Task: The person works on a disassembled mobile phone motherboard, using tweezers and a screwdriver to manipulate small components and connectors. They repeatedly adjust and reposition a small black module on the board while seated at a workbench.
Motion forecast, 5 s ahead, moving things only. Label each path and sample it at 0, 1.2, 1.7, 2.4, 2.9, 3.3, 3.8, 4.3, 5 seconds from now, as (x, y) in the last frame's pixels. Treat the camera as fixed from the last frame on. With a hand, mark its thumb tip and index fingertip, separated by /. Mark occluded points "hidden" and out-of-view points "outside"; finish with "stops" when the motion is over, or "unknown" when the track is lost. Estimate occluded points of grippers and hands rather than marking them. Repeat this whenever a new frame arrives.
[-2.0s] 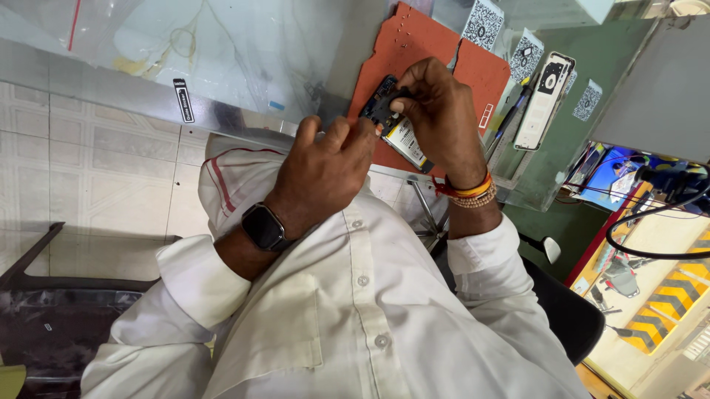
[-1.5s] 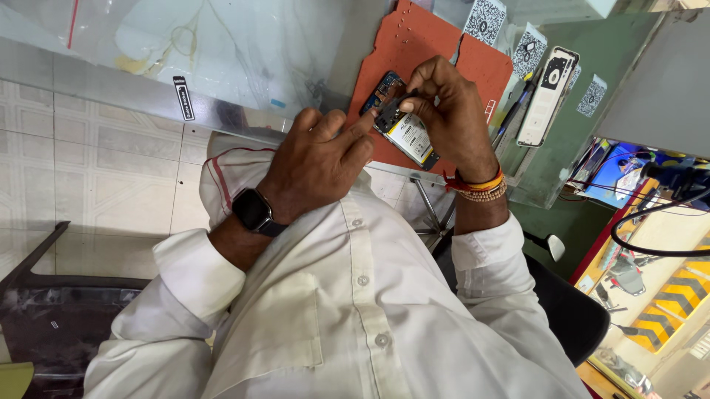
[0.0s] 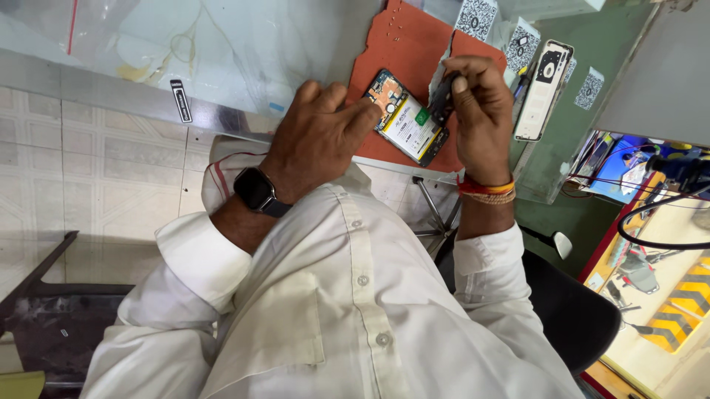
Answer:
opened smartphone with exposed battery: (405, 117) (397, 111) (395, 113) (389, 101) (388, 98) (389, 94) (393, 97) (390, 98) (385, 102)
left hand: (360, 120)/(370, 108) (357, 119)/(373, 101) (358, 129)/(378, 113) (373, 130)/(381, 116) (374, 133)/(384, 113) (377, 130)/(385, 110) (377, 132)/(384, 113) (376, 131)/(384, 110) (372, 133)/(380, 108)
right hand: (453, 82)/(447, 71) (397, 125)/(380, 88) (404, 127)/(387, 90) (398, 111)/(383, 86) (395, 120)/(379, 87) (386, 111)/(375, 82) (407, 112)/(387, 84) (401, 121)/(383, 87) (399, 114)/(388, 81)

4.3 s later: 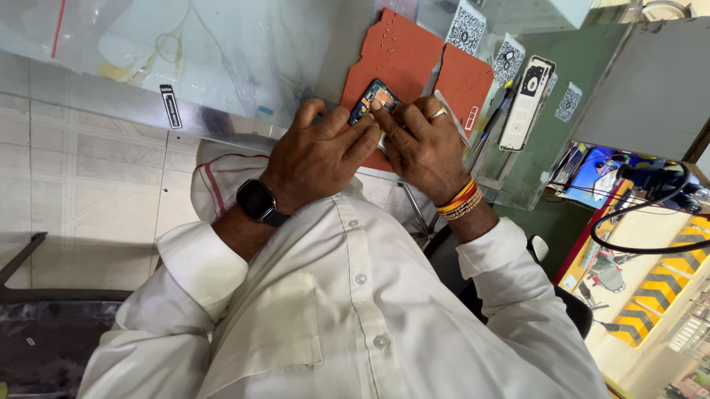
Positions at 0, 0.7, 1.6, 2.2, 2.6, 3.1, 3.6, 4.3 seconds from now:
left hand: (366, 142)/(375, 122) (363, 143)/(371, 119) (364, 142)/(364, 116) (365, 144)/(359, 117) (355, 136)/(363, 116) (361, 142)/(371, 124) stops
right hand: (391, 132)/(374, 100) (389, 125)/(379, 93) (368, 135)/(380, 92) (374, 134)/(384, 92) (374, 134)/(383, 92) (382, 137)/(389, 98) (383, 135)/(377, 101) (388, 133)/(375, 99)

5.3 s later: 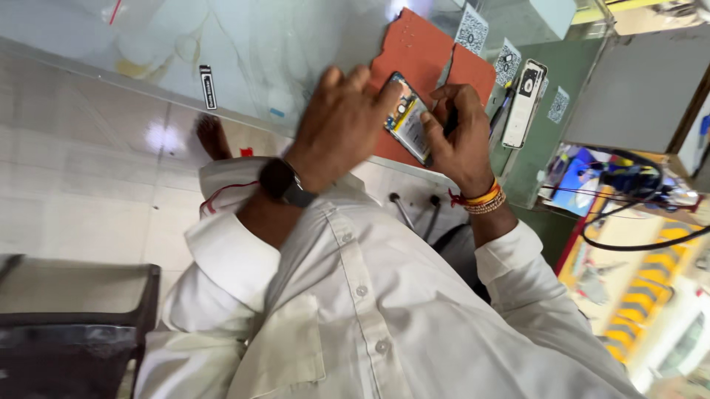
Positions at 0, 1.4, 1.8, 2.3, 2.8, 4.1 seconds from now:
black plastic motherboard cover: (445, 112) (390, 102) (417, 104) (410, 105) (391, 99) (384, 100)
opened smartphone with exposed battery: (408, 119) (394, 124) stops
left hand: (384, 107)/(393, 88) (367, 89)/(399, 59) (366, 88)/(399, 52) (366, 86)/(400, 49) (358, 82)/(391, 50) (347, 120)/(349, 122)
right hand: (433, 116)/(436, 101) (398, 105)/(409, 93) (426, 102)/(437, 88) (419, 104)/(430, 91) (402, 99)/(412, 86) (395, 99)/(405, 87)

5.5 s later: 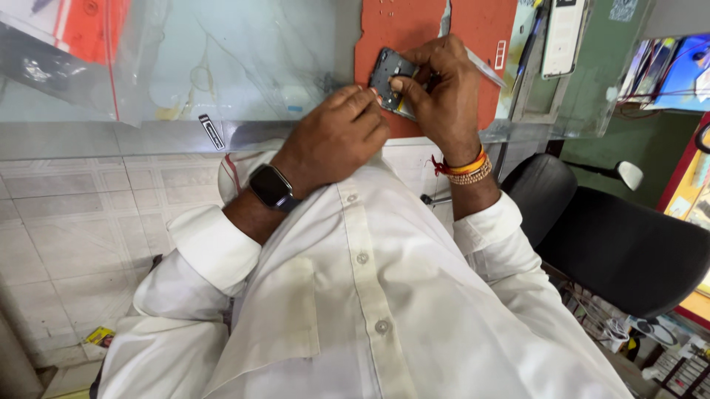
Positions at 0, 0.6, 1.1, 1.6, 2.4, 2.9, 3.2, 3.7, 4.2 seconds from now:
black plastic motherboard cover: (389, 76) (389, 68) (389, 58) (391, 48) (404, 43) (408, 63) (403, 72) (419, 77) (427, 76)
opened smartphone with exposed battery: (408, 94) (409, 84) (407, 75) (409, 70) (417, 68) (424, 83) (417, 87) (440, 87) (446, 86)
left hand: (376, 131)/(374, 122) (388, 129)/(392, 104) (393, 128)/(394, 101) (385, 121)/(386, 96) (400, 127)/(396, 84) (383, 88)/(398, 62) (369, 90)/(393, 69) (385, 83)/(398, 67) (390, 74)/(402, 61)
right hand: (391, 81)/(406, 57) (391, 75)/(400, 49) (401, 86)/(397, 53) (397, 75)/(396, 38) (406, 72)/(407, 43) (413, 77)/(438, 35) (410, 83)/(423, 56) (417, 119)/(404, 98) (421, 116)/(403, 93)

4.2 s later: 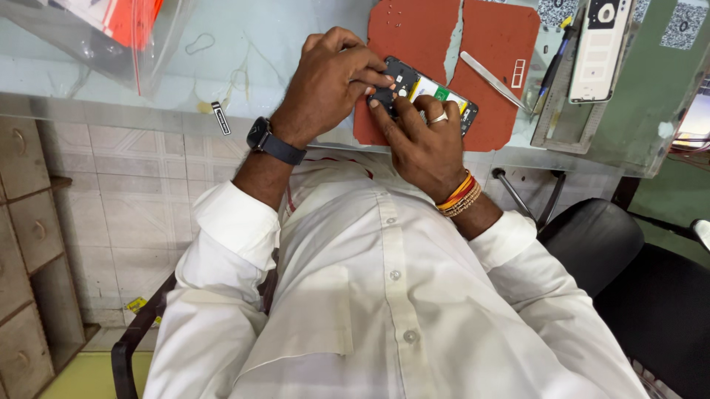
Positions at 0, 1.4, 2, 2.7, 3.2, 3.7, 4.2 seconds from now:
dark blue precision screwdriver: (552, 69) (555, 47) (499, 14) outside outside (483, 75) (465, 92)
left hand: (372, 83)/(383, 70) (374, 105)/(384, 80) (398, 129)/(409, 98) (391, 134)/(399, 93) (391, 132)/(398, 93) (395, 134)/(399, 95) (389, 127)/(398, 98)
right hand: (398, 126)/(374, 100) (549, 53)/(560, 59) (482, 23)/outside outside outside (463, 86)/(529, 41) (448, 103)/(501, 65)

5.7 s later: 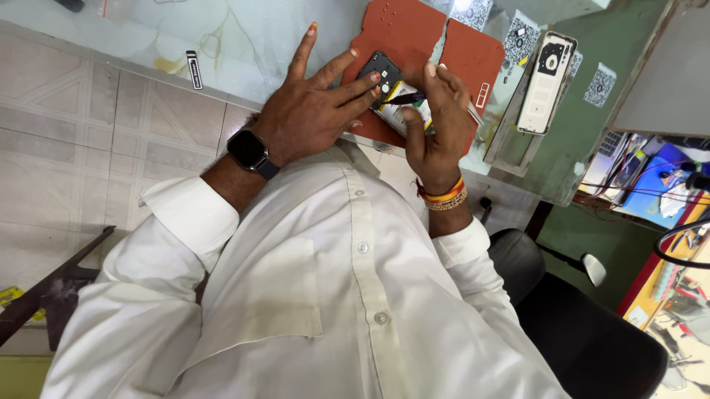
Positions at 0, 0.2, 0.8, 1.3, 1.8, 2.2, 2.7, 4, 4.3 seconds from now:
dark blue precision screwdriver: (408, 99) (401, 105) (400, 110) (396, 104) (388, 95) (392, 106) (429, 53) (410, 91) (402, 97)
left hand: (361, 126)/(374, 94) (357, 127)/(375, 92) (353, 122)/(373, 97) (348, 123)/(365, 97) (333, 105)/(352, 73) (331, 86)/(353, 69) (330, 86)/(352, 73) (326, 81)/(349, 71) (326, 81)/(348, 72)
right hand: (396, 103)/(418, 72) (396, 105)/(411, 76) (400, 108)/(417, 77) (398, 104)/(413, 74) (388, 98)/(410, 66) (385, 103)/(413, 78) (406, 60)/(461, 30) (391, 91)/(452, 69) (383, 97)/(440, 76)

